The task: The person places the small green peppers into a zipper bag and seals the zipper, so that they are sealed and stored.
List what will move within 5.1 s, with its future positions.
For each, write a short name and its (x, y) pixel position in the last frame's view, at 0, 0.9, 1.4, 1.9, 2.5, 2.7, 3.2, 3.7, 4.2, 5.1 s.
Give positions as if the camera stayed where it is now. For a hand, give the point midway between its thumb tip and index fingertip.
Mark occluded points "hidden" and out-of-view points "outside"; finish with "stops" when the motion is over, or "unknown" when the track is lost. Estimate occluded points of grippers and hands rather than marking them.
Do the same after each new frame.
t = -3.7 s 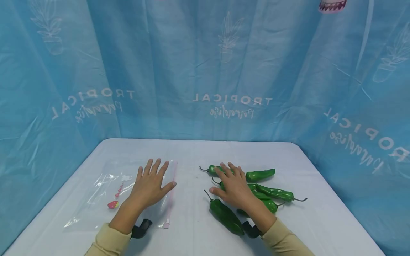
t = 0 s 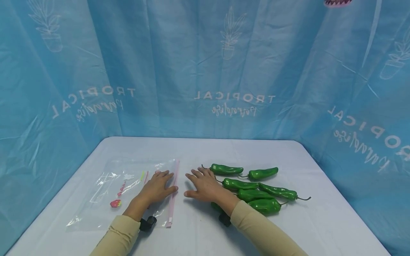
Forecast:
left hand: (171, 180) (167, 181) (166, 181) (166, 181) (165, 182) (165, 183) (164, 183) (165, 183) (163, 182) (159, 175)
right hand: (181, 183) (176, 183) (174, 183) (172, 183) stops

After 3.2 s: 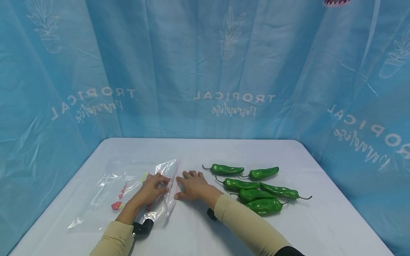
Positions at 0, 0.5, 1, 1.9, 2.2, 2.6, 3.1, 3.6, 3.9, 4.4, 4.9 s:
left hand: (165, 184) (166, 184) (164, 183) (160, 176) (159, 174) (157, 174) (155, 172) (150, 171) stops

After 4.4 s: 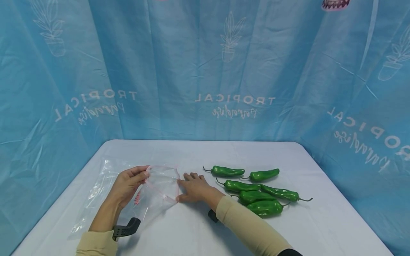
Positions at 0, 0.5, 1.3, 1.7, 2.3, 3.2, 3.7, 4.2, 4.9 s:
clear zipper bag with pink seal: (135, 199) (135, 198) (139, 198) (140, 198) (142, 197) (147, 195) (148, 192) (150, 190) (152, 187)
left hand: (148, 171) (149, 171) (153, 169) (153, 167) (156, 165) (159, 163) (160, 161) (161, 158) (159, 154)

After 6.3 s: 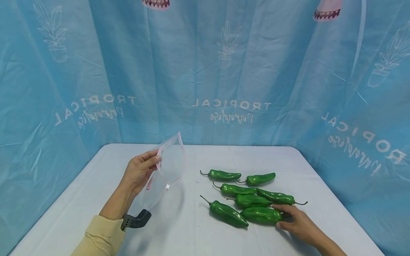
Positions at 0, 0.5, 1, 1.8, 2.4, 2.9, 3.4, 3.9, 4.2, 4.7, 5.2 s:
plump green pepper: (262, 215) (262, 214) (265, 208) (253, 199) (234, 182) (218, 173) (206, 166) (197, 164) (194, 164) (188, 163) (182, 162)
right hand: (267, 214) (268, 213) (272, 208) (261, 198) (243, 182) (228, 173) (216, 167) (207, 164) (203, 164) (196, 162) (190, 160)

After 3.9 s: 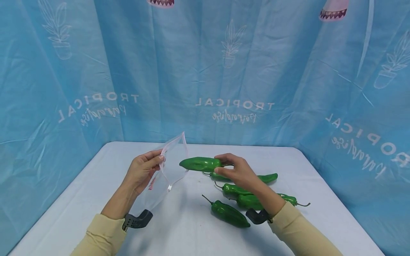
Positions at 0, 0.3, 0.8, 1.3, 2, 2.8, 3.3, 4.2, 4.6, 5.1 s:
plump green pepper: (201, 164) (197, 164) (192, 163) (186, 162) (181, 166) (149, 191) stops
right hand: (210, 164) (206, 163) (199, 162) (192, 159) (184, 161) (188, 160) (197, 164) (219, 185) (225, 195) (229, 205)

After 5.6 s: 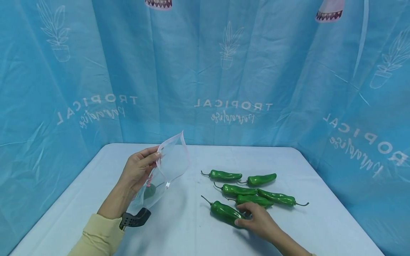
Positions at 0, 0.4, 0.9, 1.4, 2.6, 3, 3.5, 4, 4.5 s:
dark green pepper: (229, 215) (229, 215) (229, 215) (229, 215) (234, 195) (234, 184) (230, 172) (220, 164) (207, 160)
right hand: (230, 214) (230, 216) (231, 217) (233, 216) (238, 195) (238, 184) (236, 174) (226, 165) (214, 161)

